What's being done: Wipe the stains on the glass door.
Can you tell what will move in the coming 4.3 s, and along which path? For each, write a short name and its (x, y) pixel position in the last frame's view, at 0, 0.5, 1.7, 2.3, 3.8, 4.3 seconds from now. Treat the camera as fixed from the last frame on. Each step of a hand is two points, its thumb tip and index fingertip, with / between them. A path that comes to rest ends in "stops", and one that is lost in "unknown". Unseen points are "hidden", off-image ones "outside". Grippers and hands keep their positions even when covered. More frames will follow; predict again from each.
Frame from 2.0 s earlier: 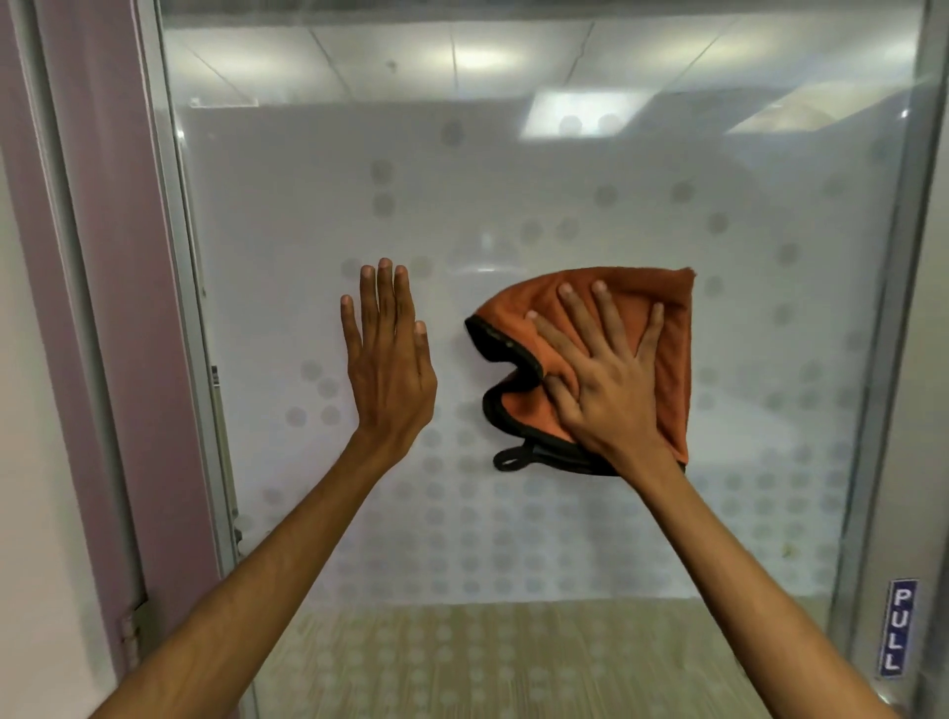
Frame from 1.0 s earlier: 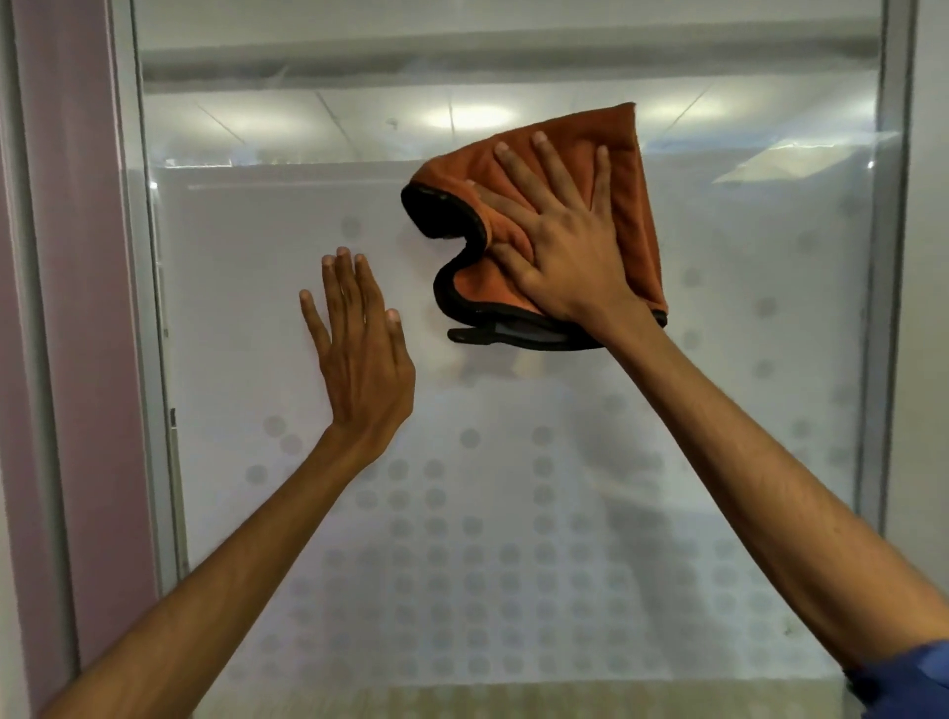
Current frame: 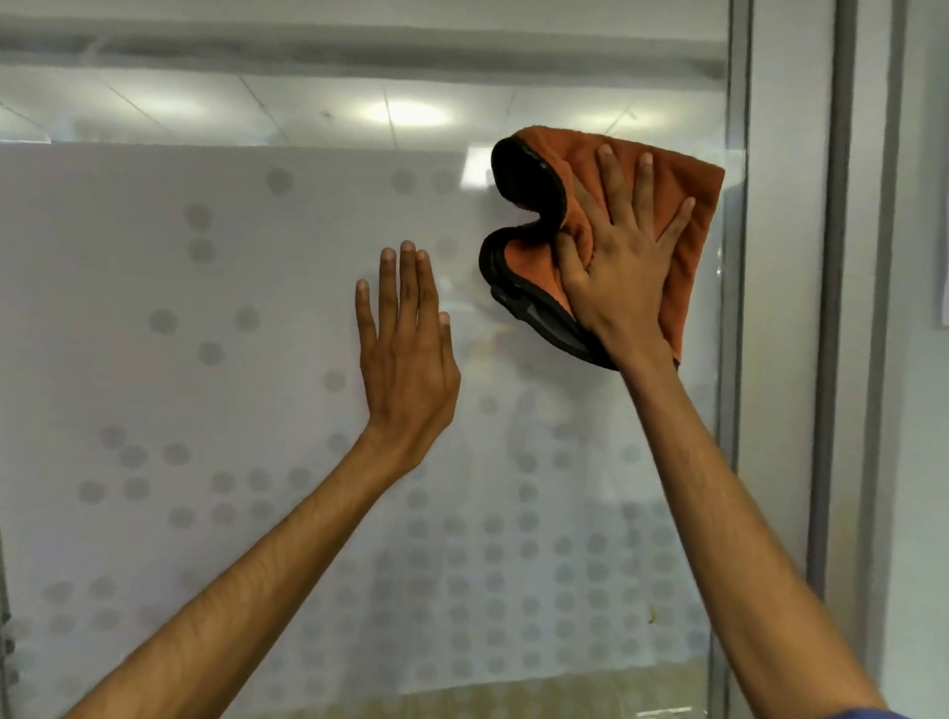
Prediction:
orange rag with black trim: (608, 240) (668, 447) (369, 507) (262, 471) (173, 454) (176, 546)
left hand: (431, 313)/(410, 255) (459, 386)/(443, 330) (129, 516)/(111, 456) (45, 465)/(1, 403) outside outside/(21, 413)
right hand: (564, 227)/(578, 163) (643, 432)/(719, 382) (327, 491)/(356, 430) (211, 454)/(201, 392) (112, 464)/(87, 388) (86, 580)/(120, 478)

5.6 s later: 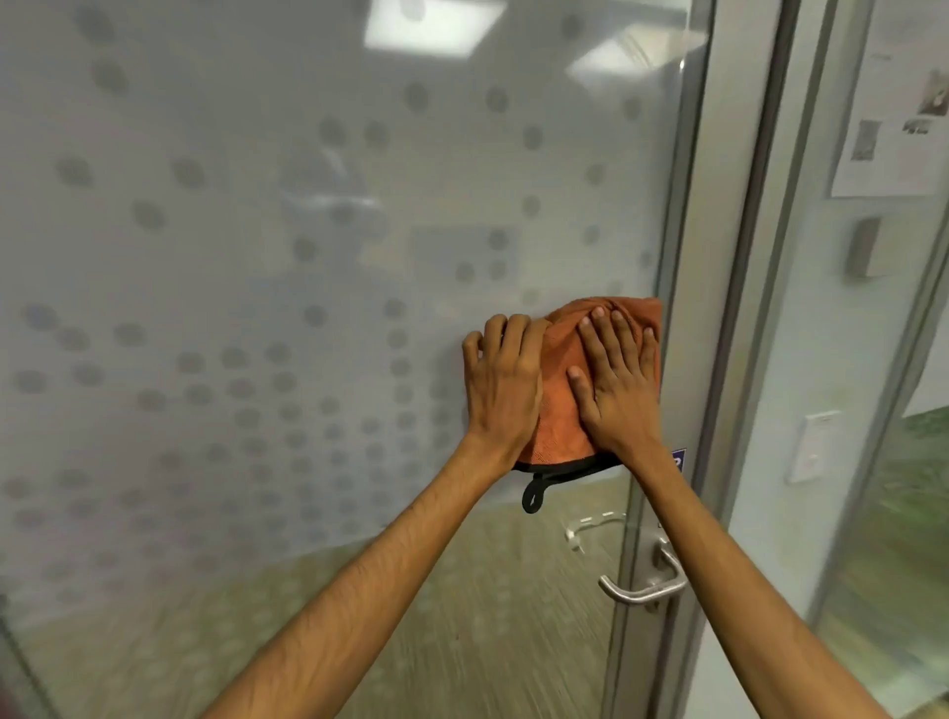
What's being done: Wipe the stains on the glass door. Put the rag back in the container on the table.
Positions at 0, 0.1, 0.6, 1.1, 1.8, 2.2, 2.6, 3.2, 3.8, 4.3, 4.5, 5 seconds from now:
orange rag with black trim: (575, 385) (586, 403) (534, 479) (474, 527) (522, 660) outside outside outside hidden hidden hidden hidden
left hand: (522, 356)/(537, 329) (547, 370)/(560, 348) (420, 447)/(412, 404) (450, 539)/(412, 484) (501, 596)/(517, 560) (689, 677)/(700, 644) outside outside unknown
right hand: (577, 362)/(591, 313) (590, 381)/(612, 336) (498, 489)/(570, 438) (457, 533)/(488, 478) (576, 621)/(635, 571) outside outside unknown

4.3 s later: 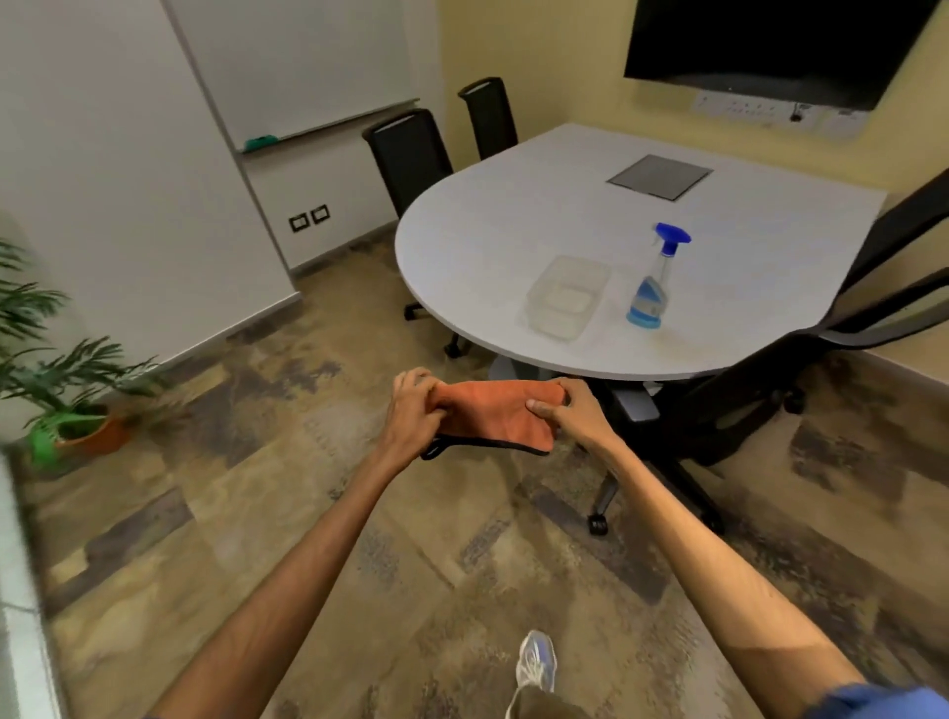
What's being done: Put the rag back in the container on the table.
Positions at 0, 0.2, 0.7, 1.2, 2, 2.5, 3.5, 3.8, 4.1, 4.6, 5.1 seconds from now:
orange rag with black trim: (494, 414) (521, 369) (558, 292) (550, 244) (579, 254) (566, 275) (560, 296) (567, 287) stops
spray bottle with blue nozzle: (654, 282) (654, 282) (654, 282) (654, 282) (654, 282) (654, 282) (654, 282) (654, 282) (654, 282) (659, 283) (641, 229)
left hand: (437, 416)/(440, 402) (478, 368)/(476, 357) (532, 290)/(520, 284) (534, 241)/(516, 233) (566, 248)/(552, 241) (549, 268)/(546, 263) (552, 288)/(549, 280) (568, 280)/(561, 274) (612, 268)/(616, 262) (655, 270)/(652, 267) (634, 222)/(634, 217)
right hand: (527, 407)/(536, 399) (548, 360)/(557, 355) (585, 281)/(592, 285) (578, 246)/(583, 252) (598, 258)/(613, 271) (589, 279)/(597, 290) (583, 295)/(586, 302) (592, 282)/(600, 281) (640, 265)/(663, 276) (660, 255)/(681, 258) (642, 196)/(658, 197)

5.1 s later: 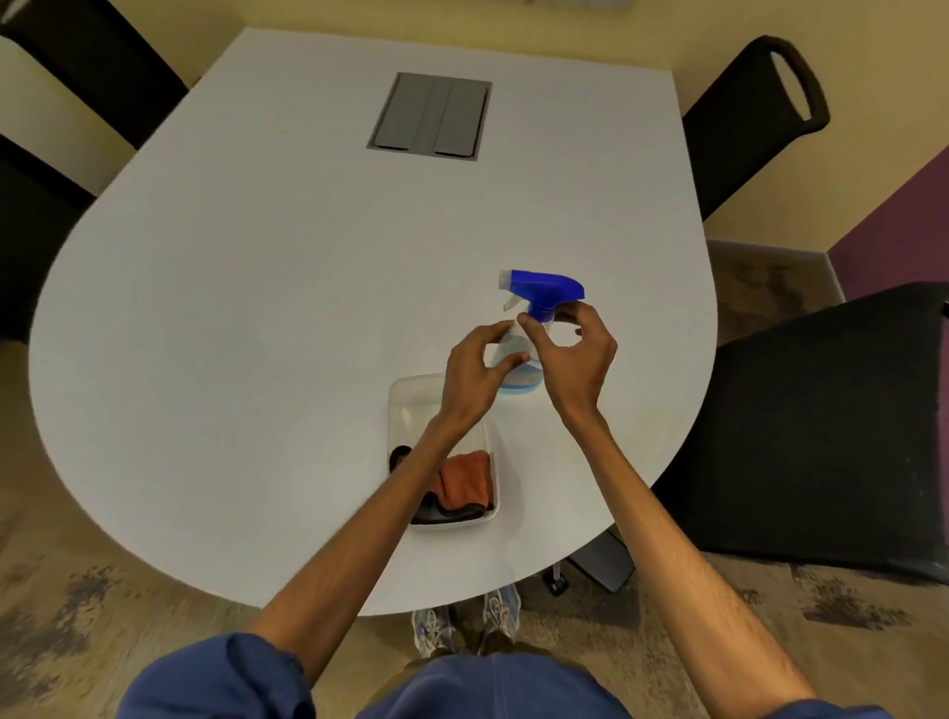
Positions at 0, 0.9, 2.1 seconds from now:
spray bottle with blue nozzle: (528, 338) (435, 394) (433, 397)
left hand: (523, 348)/(510, 325) (436, 403)/(425, 383) (423, 416)/(399, 383)
right hand: (528, 316)/(553, 303) (425, 380)/(449, 359) (412, 395)/(458, 357)

